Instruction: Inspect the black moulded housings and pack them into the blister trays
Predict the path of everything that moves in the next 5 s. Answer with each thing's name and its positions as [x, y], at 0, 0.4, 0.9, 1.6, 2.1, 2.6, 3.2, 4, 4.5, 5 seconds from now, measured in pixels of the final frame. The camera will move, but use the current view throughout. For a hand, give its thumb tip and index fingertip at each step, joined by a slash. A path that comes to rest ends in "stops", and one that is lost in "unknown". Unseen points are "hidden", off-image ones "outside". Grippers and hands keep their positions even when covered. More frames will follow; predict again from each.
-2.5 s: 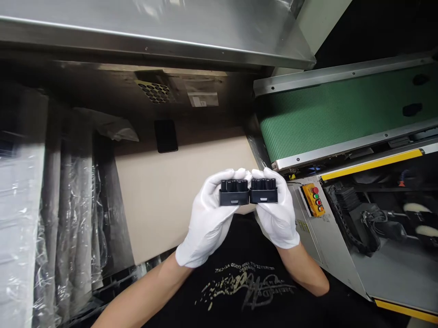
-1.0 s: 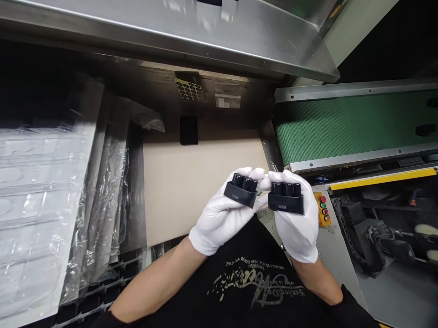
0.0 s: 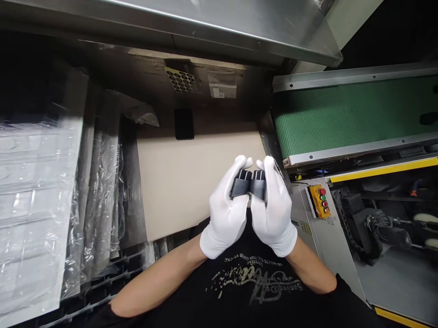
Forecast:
black moulded housing: [258, 185] [262, 194] [275, 185] [264, 201] [263, 203] [255, 198] [256, 201] [251, 198] [239, 201] [238, 200]
black moulded housing: [241, 184] [245, 190] [230, 185] [232, 200] [232, 200] [225, 199] [218, 208] [214, 198] [224, 200] [224, 195]
left hand: [247, 187]/[245, 160] [253, 196]/[249, 161] [234, 199]/[230, 167] [248, 208]/[232, 171] [250, 209]/[230, 168] [239, 208]/[217, 168] [233, 208]/[215, 174] [231, 198]/[212, 165] [242, 200]/[222, 187] [229, 194]/[221, 185]
right hand: [256, 190]/[272, 156] [252, 200]/[278, 173] [269, 190]/[276, 169] [252, 204]/[269, 172] [252, 204]/[272, 173] [245, 198]/[257, 165] [247, 210]/[257, 173] [239, 205]/[250, 175] [240, 202]/[230, 181] [235, 205]/[241, 182]

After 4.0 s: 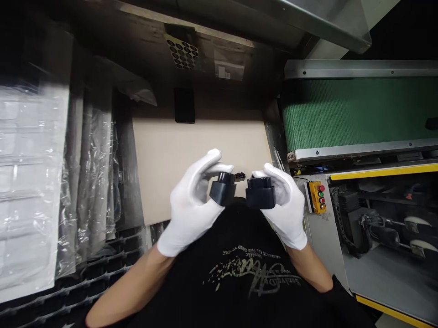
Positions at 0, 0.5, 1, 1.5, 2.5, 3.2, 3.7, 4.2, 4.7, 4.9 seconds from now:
black moulded housing: [260, 192] [250, 194] [247, 193] [254, 185] [258, 187] [259, 191] [251, 183] [257, 185] [255, 190] [252, 190]
black moulded housing: [222, 190] [233, 192] [232, 187] [240, 181] [225, 186] [226, 193] [225, 183] [231, 190] [224, 187] [222, 187]
left hand: [239, 190]/[222, 153] [252, 194]/[232, 178] [238, 186]/[231, 176] [244, 189]/[238, 172] [242, 201]/[227, 171] [243, 203]/[229, 175] [232, 194]/[237, 175] [234, 197]/[234, 180] [227, 197]/[225, 178] [225, 196]/[225, 177]
right hand: [247, 198]/[262, 167] [248, 195]/[244, 173] [242, 198]/[255, 174] [243, 195]/[255, 170] [246, 193]/[253, 167] [247, 194]/[253, 171] [250, 191]/[245, 173] [246, 191]/[248, 174] [244, 194]/[242, 180] [244, 194]/[240, 181]

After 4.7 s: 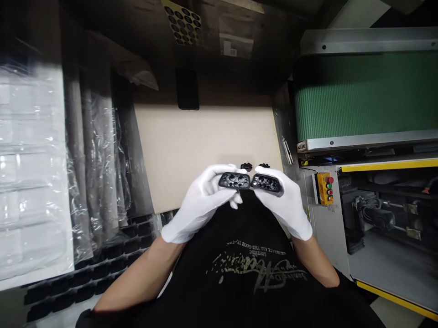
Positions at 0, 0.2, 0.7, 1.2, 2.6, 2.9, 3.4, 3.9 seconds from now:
black moulded housing: [266, 183] [264, 183] [277, 161] [259, 157] stops
black moulded housing: [234, 180] [231, 180] [232, 176] [231, 177] [241, 200] [243, 200] [243, 195] [247, 155]
left hand: [237, 191]/[234, 170] [235, 190]/[234, 169] [231, 178]/[235, 170] [239, 186]/[226, 171] [246, 201]/[247, 189] [250, 204]/[249, 191] [244, 194]/[246, 188] [244, 161]/[244, 157]
right hand: [254, 188]/[252, 172] [254, 187]/[250, 173] [269, 162]/[269, 158] [263, 161]/[263, 160] [260, 202]/[253, 209] [263, 209]/[255, 211] [267, 270]/[285, 293] [276, 185]/[271, 179]

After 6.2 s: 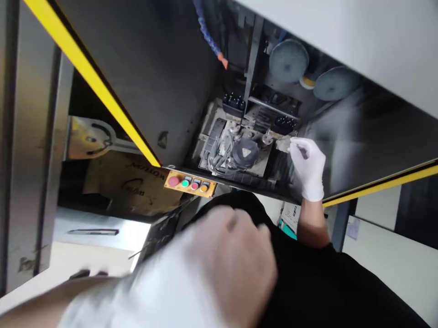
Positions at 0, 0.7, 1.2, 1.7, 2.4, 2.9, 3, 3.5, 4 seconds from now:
black moulded housing: [65, 312] [65, 312] [65, 312] [65, 312] [65, 312] [65, 312] [65, 312] [89, 295] [126, 268]
black moulded housing: [69, 297] [69, 297] [69, 297] [69, 297] [69, 297] [69, 297] [68, 300] [65, 311] [178, 254]
black moulded housing: [233, 104] [234, 108] [236, 105] [246, 109] outside outside stops
black moulded housing: [284, 125] [284, 125] [287, 124] [299, 105] outside outside outside stops
left hand: [236, 228]/[250, 231] [252, 125]/[248, 113] [250, 123]/[249, 111] [242, 114]/[244, 109] outside outside outside unknown
right hand: [289, 146]/[288, 140] [264, 129]/[267, 125] [266, 129]/[270, 125] [270, 111]/[276, 100] outside outside outside [68, 315]/[72, 298] [166, 250]/[178, 244]

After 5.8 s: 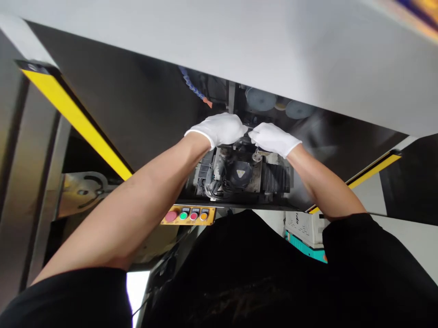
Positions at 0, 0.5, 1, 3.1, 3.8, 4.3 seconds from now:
black moulded housing: hidden [264, 146] [275, 143] hidden hidden hidden
left hand: [247, 128]/[236, 128] [236, 124]/[235, 131] [233, 125]/[233, 129] outside outside outside
right hand: [247, 136]/[255, 141] [253, 127]/[254, 141] [266, 135]/[259, 137] [145, 287]/[155, 277] outside outside

